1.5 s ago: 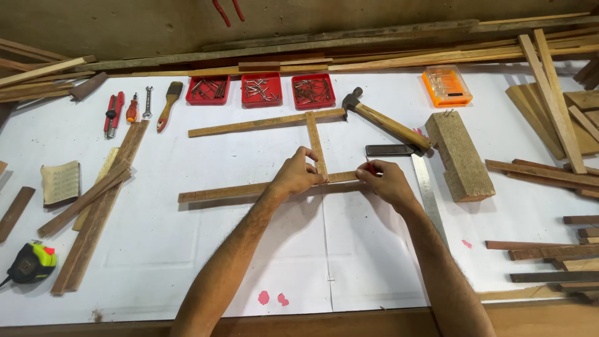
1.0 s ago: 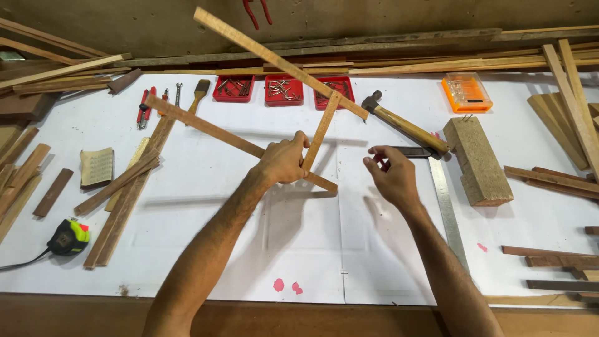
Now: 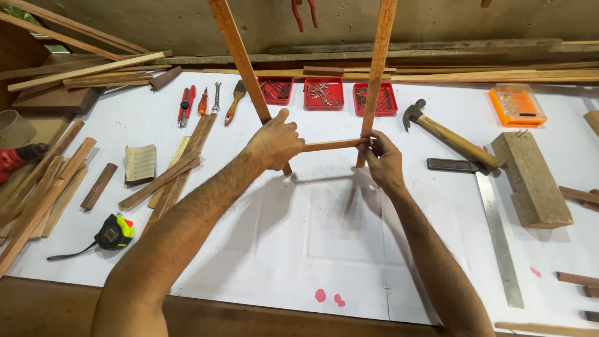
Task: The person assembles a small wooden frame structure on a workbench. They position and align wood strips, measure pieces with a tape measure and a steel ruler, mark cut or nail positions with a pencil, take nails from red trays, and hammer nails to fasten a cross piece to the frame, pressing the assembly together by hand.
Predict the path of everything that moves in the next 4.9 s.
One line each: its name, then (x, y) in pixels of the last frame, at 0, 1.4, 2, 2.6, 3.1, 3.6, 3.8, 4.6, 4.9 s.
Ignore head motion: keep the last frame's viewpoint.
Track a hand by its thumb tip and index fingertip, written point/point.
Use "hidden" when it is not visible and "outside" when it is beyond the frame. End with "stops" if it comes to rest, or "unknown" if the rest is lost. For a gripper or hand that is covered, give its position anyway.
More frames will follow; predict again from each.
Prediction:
H-shaped wooden frame: (331, 145) (310, 148) (309, 149) (306, 147) stops
left hand: (281, 158)/(282, 150) (275, 159)/(269, 150) (273, 160)/(268, 153) (271, 159)/(267, 154) (269, 158)/(265, 152) (270, 158)/(267, 153) (269, 159)/(267, 154) (270, 159)/(270, 157) (274, 158)/(257, 136)
right hand: (360, 146)/(362, 133) (347, 151)/(351, 139) (347, 153)/(352, 138) (344, 150)/(348, 135) (340, 148)/(344, 133) (342, 148)/(345, 134) stops

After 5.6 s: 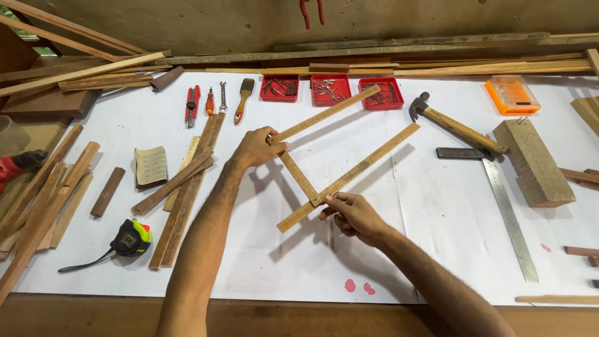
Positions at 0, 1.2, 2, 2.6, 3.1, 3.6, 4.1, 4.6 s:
H-shaped wooden frame: (298, 175) (280, 163) (270, 149) (265, 137) (265, 137) (267, 136) (261, 140) (261, 140)
red pencil: hidden (374, 182) (387, 169) (396, 160) (396, 159) (380, 155) (277, 182) (212, 198)
left hand: (286, 147)/(277, 139) (282, 168)/(279, 179) (316, 213)/(312, 185) (296, 197)/(299, 186) (296, 195)/(299, 183) (292, 197)/(292, 182) (231, 199)/(231, 192) (176, 217)/(172, 207)
right hand: (329, 196)/(323, 208) (367, 194)/(367, 183) (376, 156)/(381, 146) (384, 160)/(389, 156) (387, 162)/(390, 154) (367, 158)/(372, 151) (268, 186)/(267, 182) (207, 203)/(208, 201)

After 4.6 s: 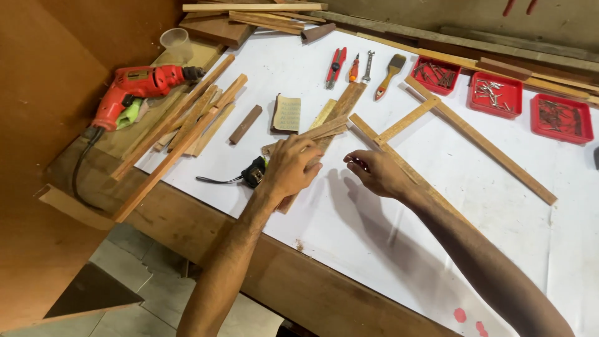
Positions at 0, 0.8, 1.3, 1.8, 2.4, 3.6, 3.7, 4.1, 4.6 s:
black and neon tape measure: (256, 172) (285, 165) (323, 144) (328, 144) (299, 137) (306, 134) (318, 136) (383, 174) (505, 162)
red pencil: (356, 162) (305, 151) (351, 140) (370, 150) (321, 130) hidden hidden (424, 170) (572, 181)
left hand: (320, 167)/(319, 155) (295, 174)/(286, 145) (339, 156)/(334, 126) (345, 157)/(336, 130) (311, 148)/(294, 127) (320, 140)/(303, 110) (333, 144)/(316, 116) (405, 199)/(402, 164) (536, 175)/(524, 169)
right hand: (350, 165)/(348, 162) (295, 155)/(290, 144) (340, 145)/(337, 131) (356, 155)/(358, 140) (315, 136)/(322, 129) (315, 117)/(312, 116) (327, 117)/(324, 125) (404, 180)/(407, 174) (553, 181)/(552, 187)

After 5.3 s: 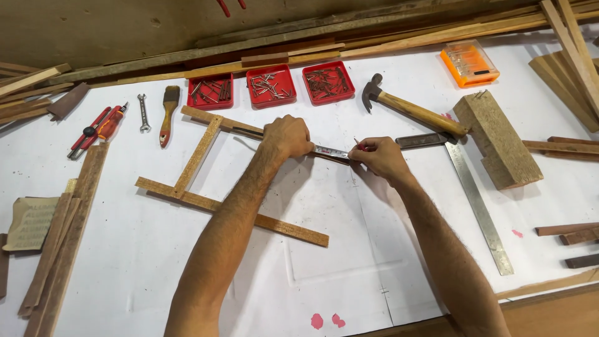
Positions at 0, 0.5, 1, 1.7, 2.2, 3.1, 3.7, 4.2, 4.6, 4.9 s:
black and neon tape measure: (301, 145) (302, 144) (302, 143) (287, 139) (291, 141) (291, 141) (286, 129) stops
red pencil: (362, 146) (363, 152) (369, 151) (364, 153) (366, 153) (344, 133) (331, 130) stops
left hand: (311, 151)/(305, 146) (310, 148)/(306, 144) (309, 147)/(307, 144) (295, 143)/(290, 140) (305, 146)/(285, 140) (305, 147)/(290, 141) (302, 137)/(290, 131) stops
right hand: (352, 155)/(353, 157) (350, 159)/(353, 157) (355, 161)/(354, 156) (349, 162)/(355, 160) (350, 160)/(357, 160) (339, 133)/(337, 130) (316, 133)/(317, 129) (315, 138)/(316, 136) stops

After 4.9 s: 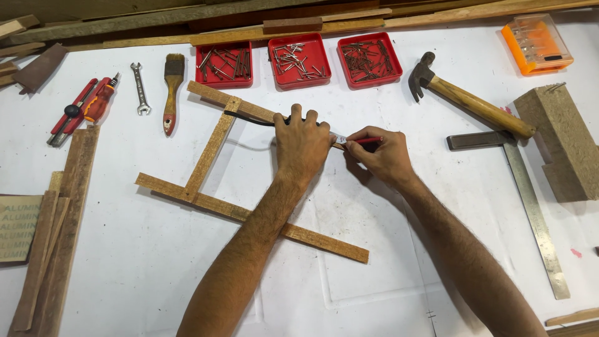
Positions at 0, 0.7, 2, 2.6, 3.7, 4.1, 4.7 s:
black and neon tape measure: (315, 130) (316, 131) (316, 135) (326, 151) (223, 284) (211, 289) (211, 289)
red pencil: (367, 140) (366, 141) (396, 134) (402, 160) (267, 269) (343, 232) (519, 210)
left hand: (334, 141)/(318, 133) (335, 143)/(318, 135) (337, 142)/(322, 135) (351, 159)/(344, 150) (247, 299)/(230, 271) (328, 261)/(320, 239) (470, 216)/(466, 197)
right hand: (349, 145)/(349, 142) (350, 146)/(350, 144) (380, 129)/(372, 124) (376, 173)/(373, 156) (254, 282)/(244, 269) (334, 254)/(327, 240) (497, 220)/(499, 200)

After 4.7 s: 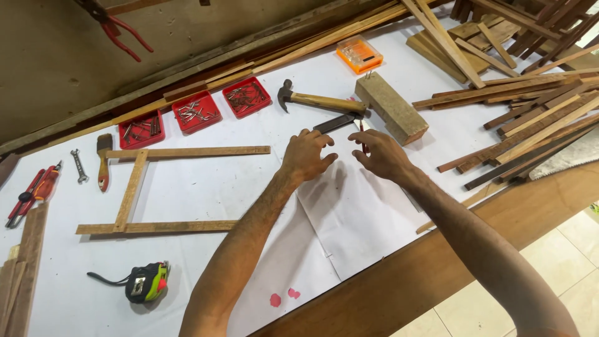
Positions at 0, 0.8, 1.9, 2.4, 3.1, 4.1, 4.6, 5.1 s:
H-shaped wooden frame: (131, 190) (131, 190) (131, 190) (131, 190) (143, 183) stops
red pencil: (363, 142) (386, 129) (357, 138) (288, 149) (261, 135) (255, 130) stops
steel try square with dark handle: (339, 123) (375, 125) (342, 162) (268, 181) (223, 183) (214, 166) stops
left hand: (336, 159)/(330, 147) (349, 132)/(344, 118) (322, 129)/(323, 120) (260, 146)/(256, 131) (214, 150)/(211, 137) (223, 145)/(221, 123) (219, 143)/(218, 128) (218, 142)/(217, 128)
right hand: (353, 154)/(350, 140) (380, 136)/(384, 125) (350, 143)/(352, 137) (280, 153)/(279, 151) (253, 142)/(255, 138) (246, 146)/(248, 137) stops

